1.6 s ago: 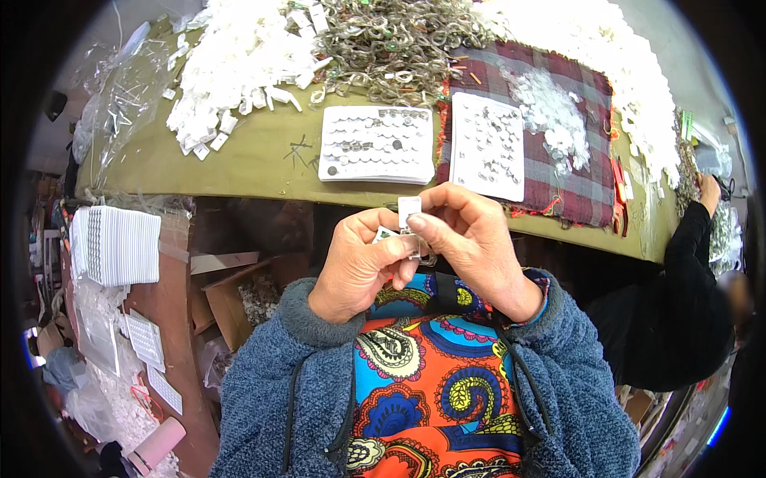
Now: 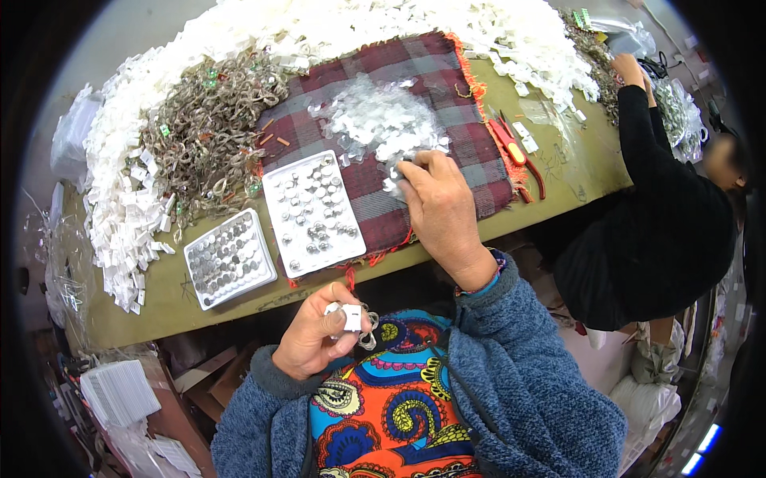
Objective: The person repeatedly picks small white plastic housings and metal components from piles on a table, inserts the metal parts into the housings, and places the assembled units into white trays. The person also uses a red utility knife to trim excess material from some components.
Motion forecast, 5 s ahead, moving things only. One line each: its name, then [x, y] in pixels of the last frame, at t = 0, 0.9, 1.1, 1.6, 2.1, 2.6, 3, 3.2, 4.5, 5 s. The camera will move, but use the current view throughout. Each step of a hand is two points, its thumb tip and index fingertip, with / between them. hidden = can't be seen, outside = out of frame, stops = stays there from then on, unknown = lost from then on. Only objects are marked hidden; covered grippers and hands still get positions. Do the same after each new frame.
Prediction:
bunch of white housings with wires: [349, 319] [345, 321] [345, 322] [343, 325] [343, 325] [341, 325] [343, 324] [341, 324] [293, 318] [276, 333]
left hand: [336, 310]/[349, 306] [335, 312]/[348, 311] [335, 316]/[345, 309] [336, 321]/[348, 313] [335, 318]/[346, 313] [332, 315]/[343, 314] [332, 314]/[347, 312] [333, 315]/[345, 313] [295, 317]/[305, 303] [269, 324]/[285, 309]
right hand: [416, 181]/[406, 160] [414, 332]/[428, 324] [423, 212]/[430, 204] [454, 184]/[454, 173] [432, 183]/[428, 174] [458, 179]/[456, 167] [419, 177]/[419, 169] [417, 174]/[419, 167] [312, 314]/[307, 309] [205, 264]/[205, 254]

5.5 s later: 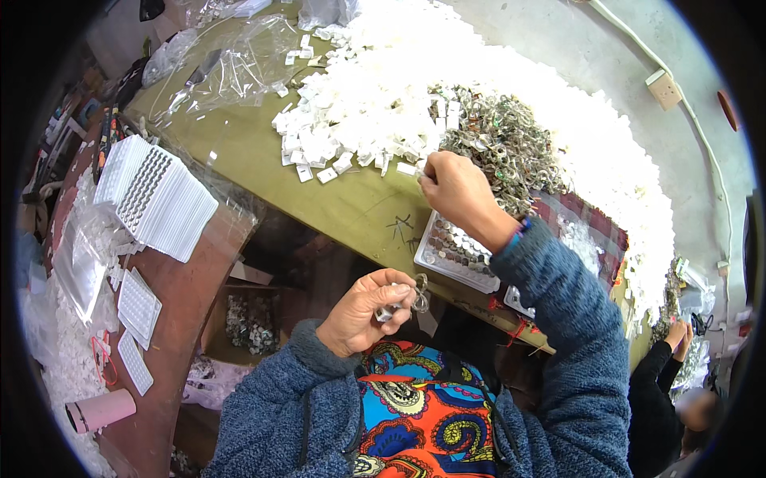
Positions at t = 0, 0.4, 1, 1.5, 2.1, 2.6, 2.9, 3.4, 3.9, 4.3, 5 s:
bunch of white housings with wires: [393, 308] [395, 307] [399, 308] [382, 302] [398, 345] [424, 317] [423, 325] [426, 312] [421, 305] [422, 306] [435, 336]
white hinged plastic housing: [421, 168] [418, 278] [417, 287] [396, 264] [431, 319] [445, 310] [435, 295] [444, 303] [440, 294] [443, 295] [455, 339]
coiled wire with small circuit board: hidden hidden hidden hidden [451, 346] [464, 317] [469, 309] [467, 314] [466, 314] [465, 316] [451, 302]
left hand: [400, 286]/[410, 283] [394, 265]/[423, 282] [408, 292]/[426, 291] [389, 264]/[409, 258] [423, 317]/[444, 322] [446, 321]/[452, 314] [434, 302]/[445, 296] [454, 314]/[456, 304] [448, 302]/[450, 294] [453, 306]/[452, 299] [462, 348]/[464, 335]
right hand: [422, 180]/[432, 178] [448, 298]/[447, 287] [455, 179]/[451, 178] [467, 231]/[453, 220] [483, 351]/[470, 334] [467, 328]/[467, 311] [480, 315]/[480, 302] [467, 320]/[469, 307] [477, 318]/[479, 305] [466, 325]/[471, 306] [504, 315]/[493, 302]

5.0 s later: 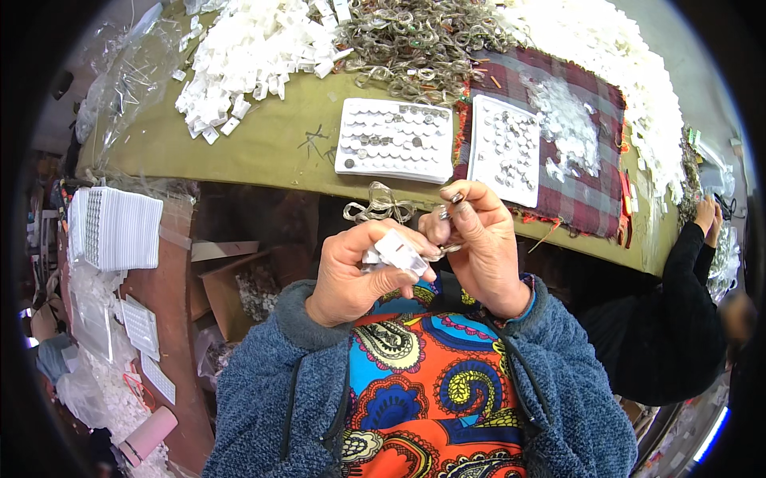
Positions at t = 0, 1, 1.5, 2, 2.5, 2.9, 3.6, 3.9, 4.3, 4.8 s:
bunch of white housings with wires: [372, 257] [373, 226] [383, 231] [398, 233] [386, 232] [381, 239] [380, 248] [380, 249] [392, 239] [416, 233]
white hinged plastic housing: [401, 255] [401, 216] [408, 220] [422, 222] [408, 218] [406, 221] [406, 228] [405, 229] [419, 226] [443, 229]
coiled wire with small circuit board: [381, 208] [395, 188] [395, 192] [410, 195] [393, 191] [401, 192] [385, 193] [389, 197] [433, 224] [460, 250]
left hand: [411, 264]/[415, 246] [416, 236]/[408, 217] [422, 236]/[415, 220] [426, 236]/[429, 216] [424, 232]/[424, 215] [415, 226]/[413, 211] [424, 234]/[413, 220] [421, 231]/[414, 217] [414, 232]/[426, 221] [435, 234]/[436, 233]
right hand: [462, 208]/[443, 193] [444, 234]/[437, 237] [439, 228]/[434, 224] [442, 243]/[440, 235] [432, 241]/[434, 224] [440, 243]/[443, 233] [442, 241]/[446, 234] [434, 240]/[436, 237] [428, 255]/[440, 232] [530, 190]/[536, 181]

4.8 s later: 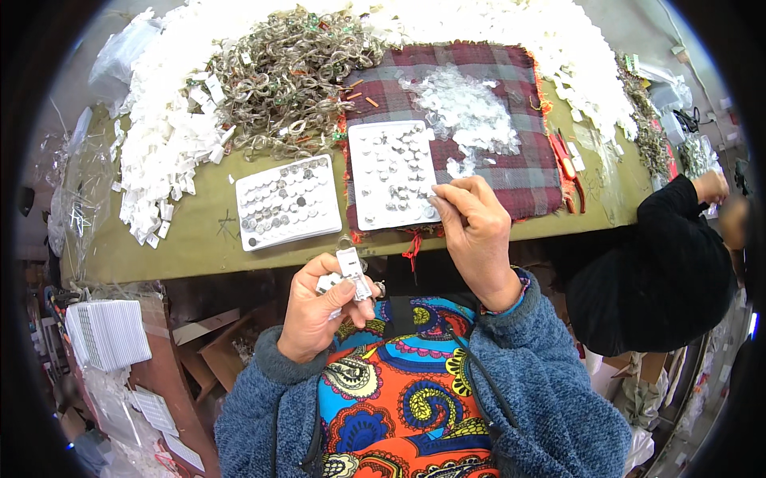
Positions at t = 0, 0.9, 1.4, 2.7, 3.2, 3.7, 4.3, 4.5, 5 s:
white hinged plastic housing: [353, 272] [353, 263] [351, 249] [350, 250] [353, 268] [354, 257] [333, 257] [334, 252] [332, 248]
coiled wire with small circuit board: [376, 287] [369, 267] [375, 268] hidden [373, 288] [378, 276] [316, 253] stops
left hand: [345, 280]/[350, 277] [345, 270]/[355, 262] [343, 264]/[350, 246] [350, 270]/[351, 257] [350, 279]/[353, 273] [347, 270]/[350, 259] [333, 274]/[335, 264] stops
right hand: [436, 200]/[439, 189] [433, 154]/[424, 142] [400, 237]/[393, 228] [380, 287]/[360, 267] [432, 170]/[431, 144] [443, 167]/[432, 139] [353, 269]/[337, 258] [350, 264]/[342, 248] [348, 267]/[333, 256]

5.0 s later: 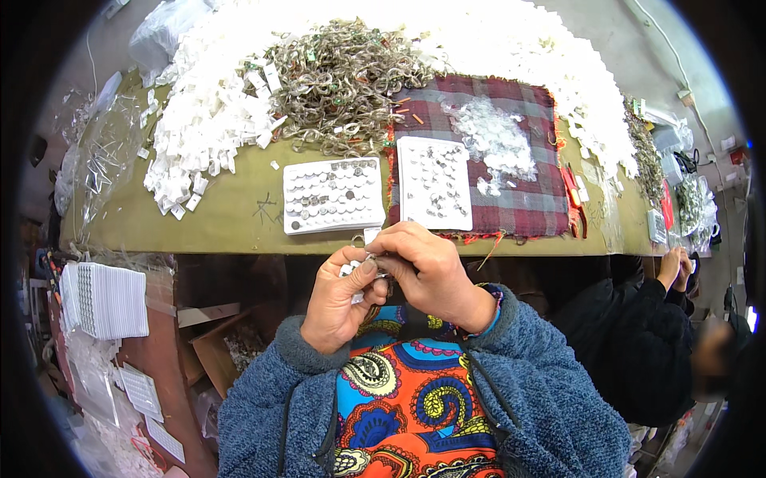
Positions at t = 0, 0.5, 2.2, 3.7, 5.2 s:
white hinged plastic housing: [372, 241] [354, 242] hidden hidden hidden
clear plastic bag: [102, 161] [102, 161] [90, 168] [108, 141] [121, 146]
left hand: [367, 261]/[370, 255] [354, 254]/[358, 249] [145, 174]/[142, 164] [120, 192]/[121, 182] [270, 142]/[262, 146]
right hand: [385, 261]/[375, 247] [382, 284]/[362, 253] [411, 199]/[398, 188] [153, 151]/[136, 149] [448, 256]/[443, 241]

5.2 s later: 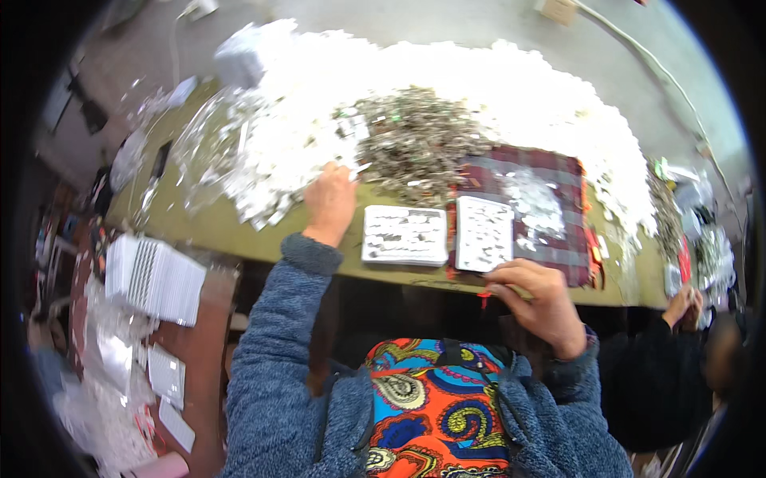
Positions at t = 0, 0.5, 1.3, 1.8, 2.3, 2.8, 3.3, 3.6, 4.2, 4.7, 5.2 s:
white hinged plastic housing: [352, 173] [331, 195] [345, 220] [386, 259] [411, 181] [411, 243] [427, 272] [410, 261] [420, 271] [410, 266] [412, 268]
coiled wire with small circuit board: hidden hidden hidden [442, 198] [432, 187] [428, 238] [441, 269] [464, 283] [446, 303] [424, 277] [429, 294]
left hand: [350, 182]/[343, 184] [323, 197]/[322, 189] [342, 228]/[353, 217] [381, 264]/[396, 258] [411, 192]/[417, 181] [414, 251]/[416, 238] [428, 282]/[430, 265] [412, 272]/[414, 253] [415, 278]/[425, 268] [408, 270]/[415, 264] [409, 272]/[415, 266]
right hand: [494, 289]/[491, 277] [488, 293]/[492, 286] [499, 220]/[501, 219] [448, 204]/[453, 199] [443, 176]/[445, 170] [448, 250]/[445, 240] [444, 258]/[444, 252] [456, 259]/[455, 251] [434, 281]/[431, 285] [429, 284]/[430, 274] [437, 280]/[438, 277]

